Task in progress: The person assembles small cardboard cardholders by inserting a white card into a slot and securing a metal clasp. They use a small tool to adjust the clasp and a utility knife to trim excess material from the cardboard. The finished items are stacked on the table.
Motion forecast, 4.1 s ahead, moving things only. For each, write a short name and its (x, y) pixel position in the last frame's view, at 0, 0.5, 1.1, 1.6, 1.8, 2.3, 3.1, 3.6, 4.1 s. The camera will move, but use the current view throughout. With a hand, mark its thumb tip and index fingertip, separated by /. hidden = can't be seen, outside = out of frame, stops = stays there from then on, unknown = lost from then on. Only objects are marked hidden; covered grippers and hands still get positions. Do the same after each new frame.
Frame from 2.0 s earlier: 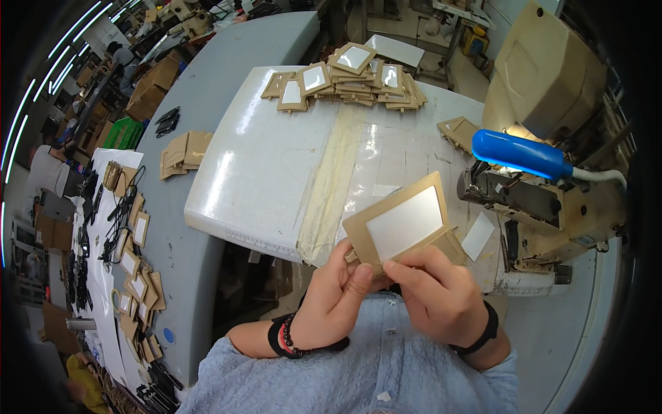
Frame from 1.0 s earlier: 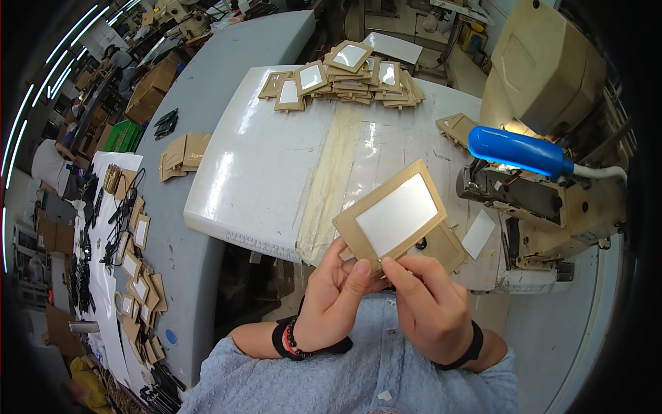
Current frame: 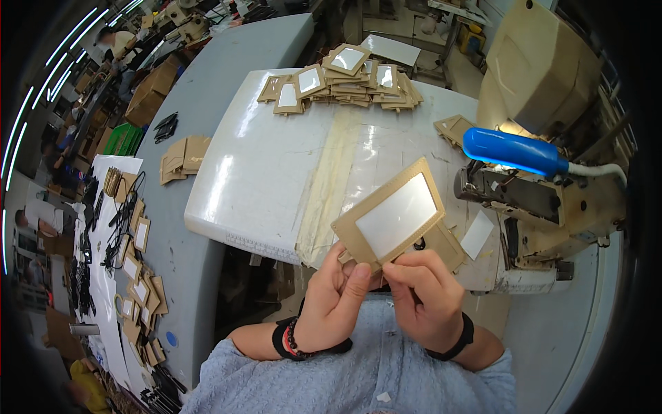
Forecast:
tan cardholder with white window: (392, 216) (399, 225) (394, 225) (394, 223) (398, 223) (399, 228) (401, 235) (402, 225) (407, 246)
left hand: (365, 269)/(361, 229) (368, 267)/(365, 230) (371, 274)/(363, 231) (368, 273)/(364, 235) (368, 273)/(365, 234) (369, 271)/(367, 236) (370, 268)/(374, 234) (370, 258)/(380, 226) (370, 274)/(379, 242)
right hand: (397, 278)/(393, 265) (410, 287)/(403, 267) (402, 292)/(400, 268) (398, 283)/(391, 268) (396, 281)/(392, 269) (396, 280)/(390, 272) (437, 246)/(443, 223) (427, 281)/(434, 260) (411, 291)/(402, 269)

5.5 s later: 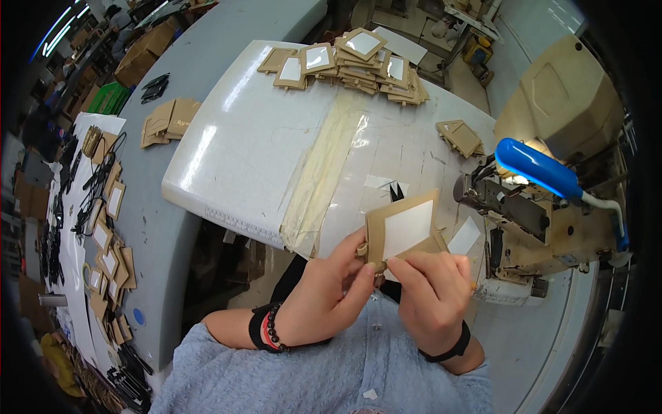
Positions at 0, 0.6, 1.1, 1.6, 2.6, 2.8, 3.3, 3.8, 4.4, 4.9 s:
tan cardholder with white window: (403, 229) (409, 236) (410, 247) (409, 238) stops
left hand: (369, 272)/(370, 226) (369, 270)/(373, 230) (367, 276)/(377, 240) (370, 268)/(378, 237) (370, 272)/(383, 240) (370, 274)/(384, 242) (370, 274)/(380, 241) (372, 276)/(382, 243) (370, 274)/(380, 245) (374, 271)/(384, 238)
right hand: (403, 283)/(401, 260) (402, 271)/(397, 263) (397, 285)/(394, 271) (399, 283)/(398, 270) (402, 285)/(399, 270) (402, 284)/(398, 270) (400, 285)/(398, 271) (402, 286)/(398, 273) (397, 282)/(395, 267) (405, 283)/(405, 267)

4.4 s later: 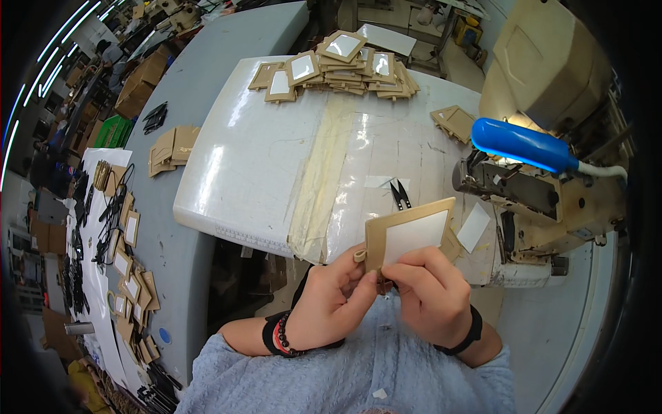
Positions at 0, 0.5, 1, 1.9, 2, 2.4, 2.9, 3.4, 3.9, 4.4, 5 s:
left hand: (372, 275)/(380, 245) (374, 271)/(383, 237) (373, 274)/(384, 238) (368, 275)/(376, 250) (368, 273)/(378, 256) (369, 265)/(380, 253) (361, 258)/(373, 246) (371, 257)/(385, 247) (363, 268)/(379, 248) (366, 268)/(380, 246) (366, 273)/(379, 248)
right hand: (400, 279)/(393, 265) (408, 280)/(403, 265) (406, 279)/(399, 266) (399, 274)/(391, 264) (399, 271)/(395, 262) (393, 264)/(397, 261) (394, 282)/(400, 270) (441, 248)/(436, 234) (436, 243)/(429, 231) (438, 245)/(432, 231) (438, 249)/(434, 231)

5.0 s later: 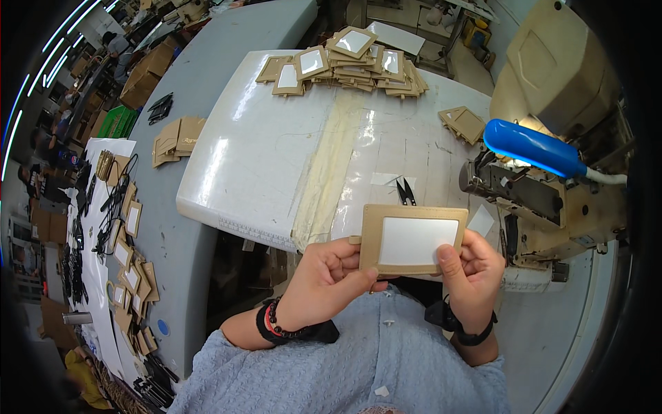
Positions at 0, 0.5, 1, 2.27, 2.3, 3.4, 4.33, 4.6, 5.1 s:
tan cardholder with white window: (414, 241) (413, 242) (413, 241) (408, 239) (405, 236) (382, 209) (362, 245) (375, 240) (381, 238)
left hand: (371, 271)/(384, 246) (371, 265)/(383, 246) (371, 268)/(385, 247) (369, 263)/(381, 243) (369, 262)/(381, 242) (358, 224)/(369, 217) (338, 243)/(347, 245) (354, 238)/(364, 240) (358, 237)/(372, 239)
right hand: (444, 249)/(440, 231) (443, 250)/(441, 231) (443, 248)/(440, 231) (439, 245)/(435, 229) (438, 244)/(434, 229) (410, 218)/(412, 224) (424, 283)/(415, 277) (458, 275)/(446, 252) (430, 245)/(423, 219)

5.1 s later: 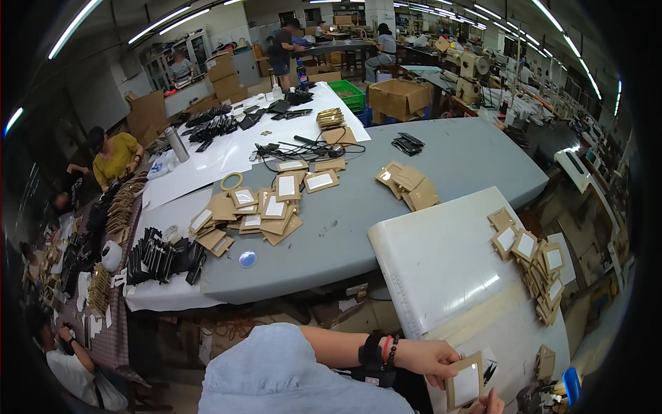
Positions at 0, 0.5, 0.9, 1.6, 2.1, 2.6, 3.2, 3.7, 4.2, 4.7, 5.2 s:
tan cardholder with white window: (465, 382) (471, 360) (501, 364) (494, 360) (493, 361) (500, 364) (509, 377) (494, 360) (485, 361) (486, 390) (483, 387)
left hand: (458, 371)/(455, 378) (457, 349)/(459, 358) (478, 366)/(483, 361) (468, 368)/(480, 358) (465, 372)/(478, 360) (471, 371)/(481, 368) (478, 382)/(470, 387) (475, 367)/(472, 364) (473, 368)/(477, 367) (471, 378)/(463, 383) (469, 373)/(464, 380)
right hand: (481, 407)/(496, 390) outside/(484, 408) (478, 405)/(496, 382) (467, 403)/(485, 381) (464, 404)/(484, 382) (464, 402)/(481, 384) (482, 398)/(484, 391) (476, 376)/(477, 368) (507, 388)/(512, 380) (497, 403)/(487, 405) (497, 397)/(492, 392)

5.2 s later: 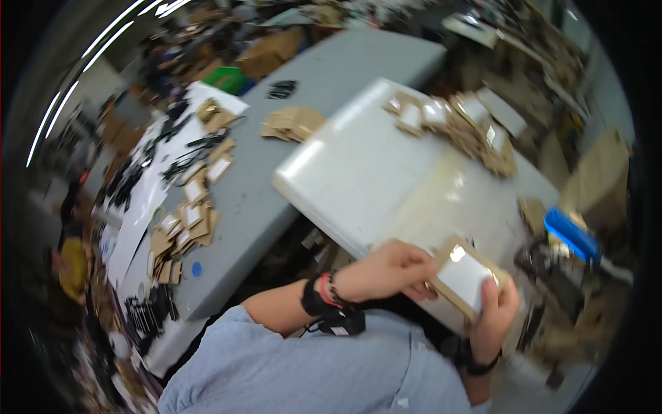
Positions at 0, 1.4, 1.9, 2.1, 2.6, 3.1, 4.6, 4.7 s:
tan cardholder with white window: (464, 277) (465, 303) (467, 304) (467, 304) (468, 301) stops
left hand: (433, 270)/(437, 279) (442, 280)/(433, 294) (433, 302)/(438, 300) (433, 305)/(439, 300) (432, 302)/(443, 292) (431, 299)/(442, 290) stops
right hand: (490, 281)/(483, 277) (486, 305)/(481, 302) stops

